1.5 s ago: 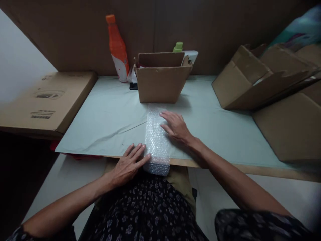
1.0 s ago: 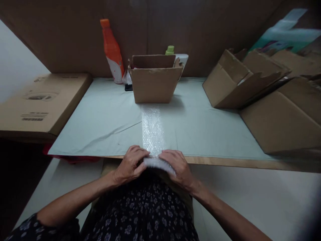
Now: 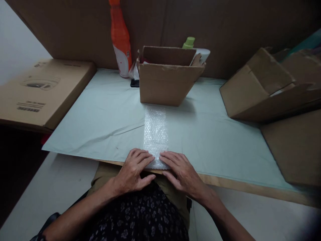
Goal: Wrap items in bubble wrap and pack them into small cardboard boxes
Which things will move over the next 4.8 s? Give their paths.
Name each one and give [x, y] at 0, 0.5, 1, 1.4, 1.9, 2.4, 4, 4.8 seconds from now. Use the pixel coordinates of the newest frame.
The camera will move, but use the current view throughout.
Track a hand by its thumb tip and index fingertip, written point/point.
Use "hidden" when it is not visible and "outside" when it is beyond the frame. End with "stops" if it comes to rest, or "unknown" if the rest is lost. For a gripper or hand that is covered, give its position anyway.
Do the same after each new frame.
narrow bubble wrap strip: [156, 138] [158, 137] [160, 141] [159, 140] [158, 138] [157, 141] [187, 57] [169, 72]
left hand: [154, 173]/[156, 158] [149, 153]/[151, 144] [150, 156]/[154, 146] [152, 159]/[155, 148] [156, 151]/[155, 137] [151, 141]/[150, 132] [152, 84]/[159, 84] [153, 81]/[146, 73]
right hand: [164, 169]/[158, 159] [169, 157]/[166, 149] [165, 158]/[162, 151] [164, 157]/[162, 150] [163, 152]/[160, 145] [162, 151]/[160, 142] [194, 57]/[191, 58] [187, 87]/[191, 81]

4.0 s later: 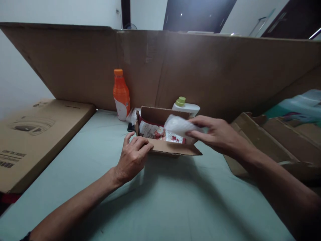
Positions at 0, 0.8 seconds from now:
narrow bubble wrap strip: [180, 127] [163, 129]
left hand: [146, 147]/[153, 147] [147, 139]/[141, 125]
right hand: [186, 130]/[183, 127] [182, 147]/[185, 137]

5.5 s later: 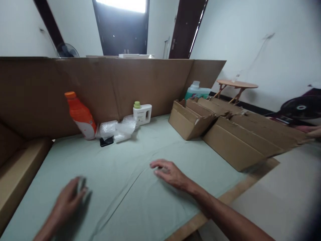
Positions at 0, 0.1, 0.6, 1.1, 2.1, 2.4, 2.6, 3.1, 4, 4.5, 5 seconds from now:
small cardboard box with red and pink packets: [188, 120] [188, 120] [186, 124] [162, 168] [148, 154] [143, 150] [142, 150] [141, 150] [137, 140] [137, 140] [136, 137]
square bubble wrap sheet: [127, 125] [127, 125] [127, 125] [127, 125] [127, 125] [142, 119] [173, 129] [164, 178] [161, 182] [154, 198] [154, 198]
left hand: [79, 188]/[79, 175] [99, 196]/[100, 180] [125, 213]/[123, 196] [141, 202]/[124, 179] unknown
right hand: [154, 170]/[149, 168] [164, 155]/[161, 151] [184, 125]/[185, 127] [197, 174]/[193, 152] [133, 127]/[132, 130] [153, 114]/[152, 116] [178, 128]/[177, 129] [173, 197]/[167, 196] [166, 164]/[164, 157] [162, 162]/[160, 151] [155, 150]/[154, 142]

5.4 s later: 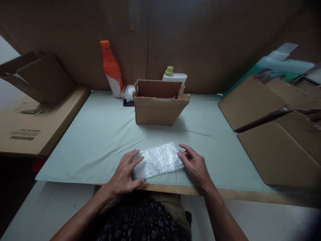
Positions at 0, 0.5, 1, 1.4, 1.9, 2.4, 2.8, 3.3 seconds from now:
square bubble wrap sheet: [158, 161] [159, 169] [159, 161] [159, 159] [156, 158] [159, 154] [160, 153] [159, 156]
left hand: [142, 177]/[144, 158] [135, 165]/[142, 153] [141, 150]/[141, 137] [152, 162]/[153, 147] [138, 193]/[145, 162] [141, 157]/[140, 162] [142, 149]/[141, 148] [137, 150]/[138, 148]
right hand: [179, 153]/[177, 146] [185, 155]/[183, 152] [174, 155]/[176, 141] [180, 159]/[179, 149] [182, 172]/[174, 171] [180, 167]/[179, 162] [177, 156]/[178, 154] [174, 152]/[175, 150]

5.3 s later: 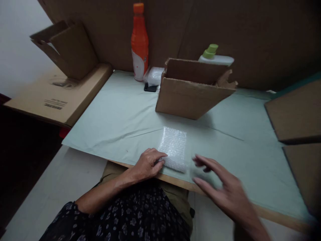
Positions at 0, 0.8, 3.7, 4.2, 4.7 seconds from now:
small cardboard box with red and pink packets: [189, 91] [189, 91] [197, 82] [196, 90] [159, 105]
square bubble wrap sheet: [173, 149] [173, 145] [185, 88] [194, 88] [158, 111]
left hand: [163, 161]/[168, 157] [162, 153]/[168, 145] [175, 89]/[181, 86] [174, 98]/[164, 82] unknown
right hand: [197, 181]/[199, 162] [175, 165]/[170, 157] [197, 68]/[199, 73] [211, 104]/[214, 101] [182, 121]/[182, 122]

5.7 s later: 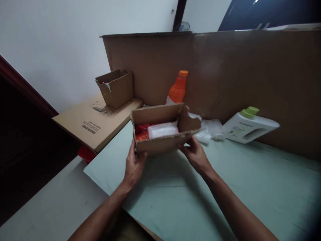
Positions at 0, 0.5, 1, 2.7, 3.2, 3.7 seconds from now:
small cardboard box with red and pink packets: [161, 131] [128, 97] [130, 92] [145, 102] stops
square bubble wrap sheet: [163, 131] [128, 94] [131, 89] hidden hidden hidden
small cardboard box with red snack bags: hidden hidden hidden hidden outside [249, 234]
left hand: [145, 151]/[137, 138] [123, 115]/[115, 106] [129, 111]/[121, 101] [172, 192]/[174, 182] [181, 228]/[177, 187] unknown
right hand: [178, 143]/[180, 137] [140, 104]/[144, 93] [133, 111]/[134, 102] unknown

